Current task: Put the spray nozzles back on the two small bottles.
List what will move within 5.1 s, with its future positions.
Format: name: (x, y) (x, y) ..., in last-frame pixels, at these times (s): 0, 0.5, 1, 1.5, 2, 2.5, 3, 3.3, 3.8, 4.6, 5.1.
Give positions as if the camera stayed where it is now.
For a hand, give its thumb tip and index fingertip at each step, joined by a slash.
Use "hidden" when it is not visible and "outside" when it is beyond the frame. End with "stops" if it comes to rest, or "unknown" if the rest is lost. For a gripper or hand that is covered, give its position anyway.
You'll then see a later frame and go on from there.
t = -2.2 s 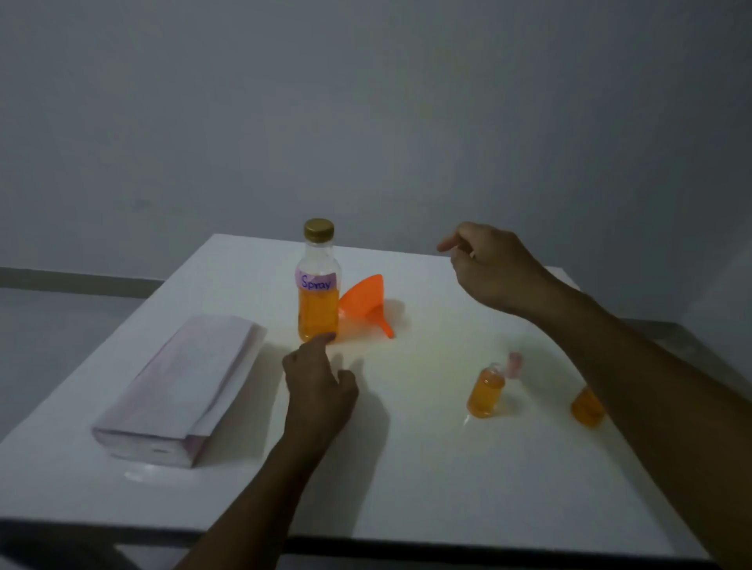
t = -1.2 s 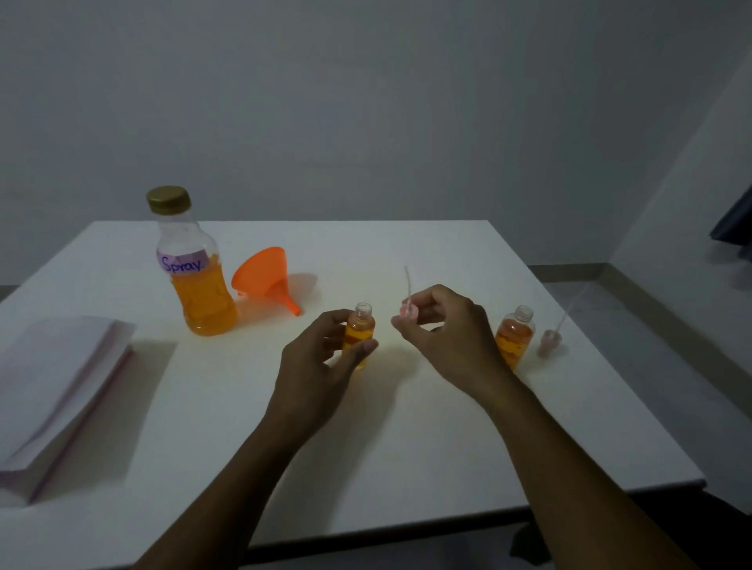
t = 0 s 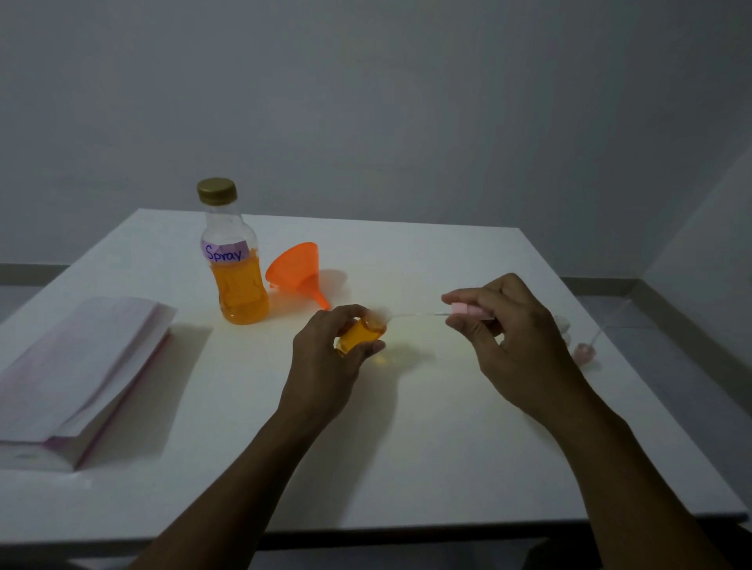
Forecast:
short small bottle of orange liquid: (362, 333) (386, 351) (386, 352) (387, 355) (391, 355) (402, 361) (326, 344) (320, 343) stops
pink spray nozzle with tube: (466, 311) (422, 335) (424, 337) (434, 336) (432, 343) (440, 344) (327, 318) (318, 310) stops
taller small bottle of orange liquid: (562, 330) (562, 330) (562, 330) (562, 330) (562, 330) (562, 330) (562, 330) (562, 330) (562, 330) (451, 359) (384, 357)
pale spray nozzle with long tube: (584, 351) (584, 351) (584, 351) (584, 351) (584, 351) (584, 351) (584, 351) (584, 351) (584, 351) (539, 342) (531, 322)
clear nozzle cap: hidden (434, 329) (436, 332) (444, 332) (442, 340) (452, 341) (326, 311) (317, 300) stops
left hand: (380, 342)/(369, 312) (408, 364)/(399, 331) (404, 364)/(401, 331) (409, 366)/(405, 333) (411, 367)/(407, 332) (423, 373)/(413, 338) (344, 347)/(321, 322) (350, 347)/(303, 304) (553, 383)/(527, 329) (466, 374)/(442, 326) (402, 374)/(388, 332)
right hand: (453, 316)/(451, 294) (416, 343)/(413, 327) (416, 341)/(423, 327) (414, 346)/(428, 324) (423, 349)/(429, 333) (426, 349)/(430, 341) (454, 367)/(459, 314) (490, 403)/(485, 381) (592, 368)/(596, 367) (534, 343)/(534, 326) (525, 327)/(519, 300)

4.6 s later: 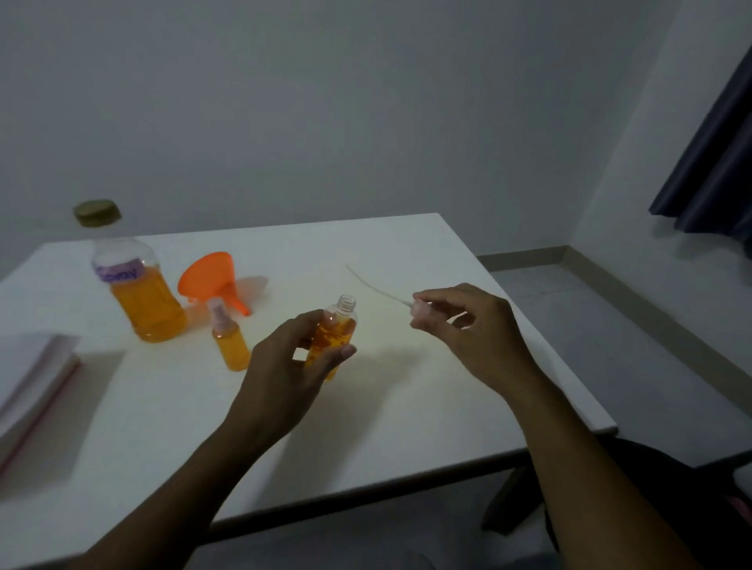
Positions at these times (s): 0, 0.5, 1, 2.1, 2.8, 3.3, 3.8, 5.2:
taller small bottle of orange liquid: (331, 337) (280, 346) (313, 357) (333, 362) (339, 359) (343, 359) (317, 359) (310, 359)
pale spray nozzle with long tube: (423, 310) (406, 294) (377, 313) (369, 337) (376, 343) (364, 338) (330, 318) (307, 320)
clear nozzle cap: hidden hidden hidden (381, 331) (388, 340) (375, 331) (432, 306) (429, 305)
left hand: (349, 348)/(331, 310) (300, 360)/(285, 324) (333, 372)/(319, 332) (352, 377)/(341, 337) (346, 379)/(336, 338) (358, 376)/(342, 328) (345, 371)/(314, 295) (326, 356)/(308, 295)
right hand: (418, 312)/(418, 297) (401, 298)/(394, 276) (376, 323)/(361, 301) (360, 345)/(373, 336) (350, 333)/(379, 358) (362, 319)/(362, 319) (427, 293)/(425, 297) (409, 300)/(409, 291)

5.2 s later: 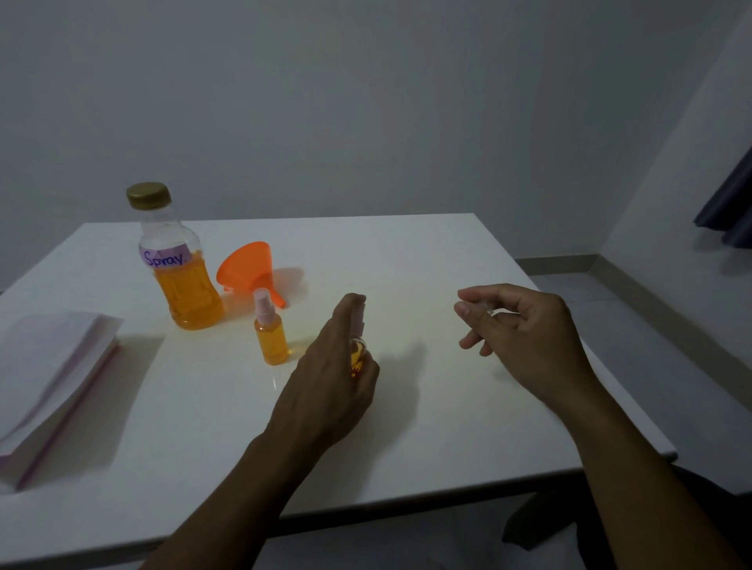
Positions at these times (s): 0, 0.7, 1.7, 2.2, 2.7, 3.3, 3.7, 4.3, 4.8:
short small bottle of orange liquid: (271, 341) (271, 341) (271, 341) (271, 341) (271, 341) (273, 333) (327, 368) (329, 360) (315, 358)
pink spray nozzle with tube: (264, 307) (264, 307) (264, 307) (264, 307) (264, 307) (270, 309) (353, 354) (347, 336) (331, 328)
taller small bottle of orange liquid: (357, 358) (358, 356) (308, 348) (152, 348) (167, 338) stops
pale spray nozzle with long tube: (357, 319) (369, 321) (336, 312) (131, 296) (145, 297) stops
clear nozzle cap: (486, 310) (458, 308) (344, 300) (128, 284) (139, 287) stops
clear nozzle cap: (262, 296) (262, 296) (262, 296) (262, 296) (262, 296) (271, 300) (362, 347) (412, 304) (404, 403)
left hand: (375, 357)/(360, 293) (394, 362)/(365, 311) (334, 353)/(313, 310) (156, 312)/(129, 297) (181, 312)/(115, 279) (296, 334)/(286, 316) (353, 383)/(350, 340) (353, 376)/(343, 315) (351, 363)/(338, 301)
right hand: (466, 304)/(464, 294) (432, 311)/(429, 293) (365, 336)/(362, 293) (303, 443)/(294, 404) (307, 442)/(293, 404) (321, 415)/(306, 395) (350, 340)/(357, 331) (406, 316)/(403, 306) (377, 408)/(372, 398)

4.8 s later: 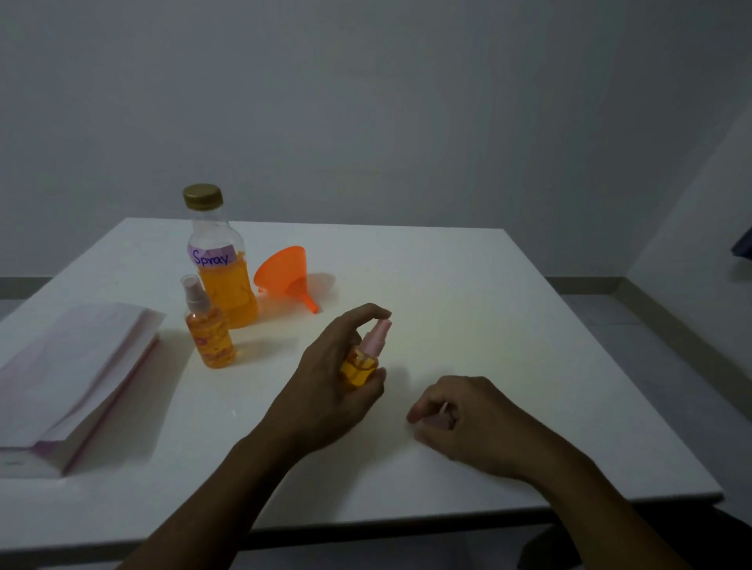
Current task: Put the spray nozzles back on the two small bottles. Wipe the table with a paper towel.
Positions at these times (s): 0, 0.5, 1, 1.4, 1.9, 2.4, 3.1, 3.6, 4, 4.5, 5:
short small bottle of orange liquid: (358, 367) (347, 358) (354, 363) (360, 366) (366, 370) (356, 374) (180, 380) (195, 386) stops
pink spray nozzle with tube: (376, 337) (357, 328) (360, 328) (352, 324) (397, 349) (388, 355) (170, 341) (179, 351) stops
clear nozzle cap: (439, 418) (439, 417) (442, 416) (443, 404) (419, 337) (401, 351) (170, 329) (174, 342) stops
white paper towel: (71, 369) (71, 369) (71, 369) (71, 369) (71, 369) (71, 369) (71, 369) (71, 369) (108, 354) (96, 351) (218, 463)
left hand: (392, 374)/(384, 311) (379, 341)/(373, 307) (371, 325)/(367, 306) (372, 331)/(362, 302) (394, 382)/(386, 346) (386, 385)/(379, 350) (214, 365)/(181, 343) (121, 352)/(76, 313) (53, 413)/(37, 403) outside (174, 449)/(219, 449)
right hand: (412, 421)/(406, 410) (416, 427)/(410, 413) (418, 426)/(412, 411) (418, 412)/(412, 398) (412, 347)/(412, 324) (396, 354)/(393, 331) (332, 440)/(323, 398) (339, 445)/(328, 416) (338, 439)/(330, 416) (343, 444)/(330, 417) (248, 519)/(245, 381)

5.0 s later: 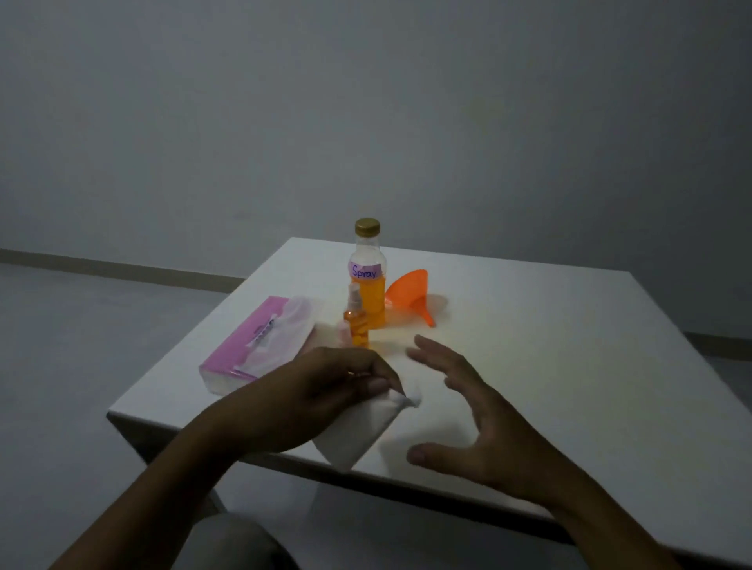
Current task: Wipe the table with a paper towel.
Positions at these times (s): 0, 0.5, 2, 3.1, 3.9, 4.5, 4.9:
white paper towel: (358, 425) (504, 436) (461, 409) (589, 436) hidden hidden hidden
left hand: (381, 381)/(402, 390) (467, 368)/(474, 343) (426, 388)/(418, 356) (424, 388)/(416, 357) (425, 389)/(416, 354) (425, 387)/(416, 355) (436, 389)/(429, 350)
right hand: (404, 449)/(405, 358) (518, 407)/(523, 389) (463, 392)/(455, 362) (617, 431)/(580, 394) (505, 413)/(471, 381) (477, 420)/(450, 378) (688, 453)/(649, 404)

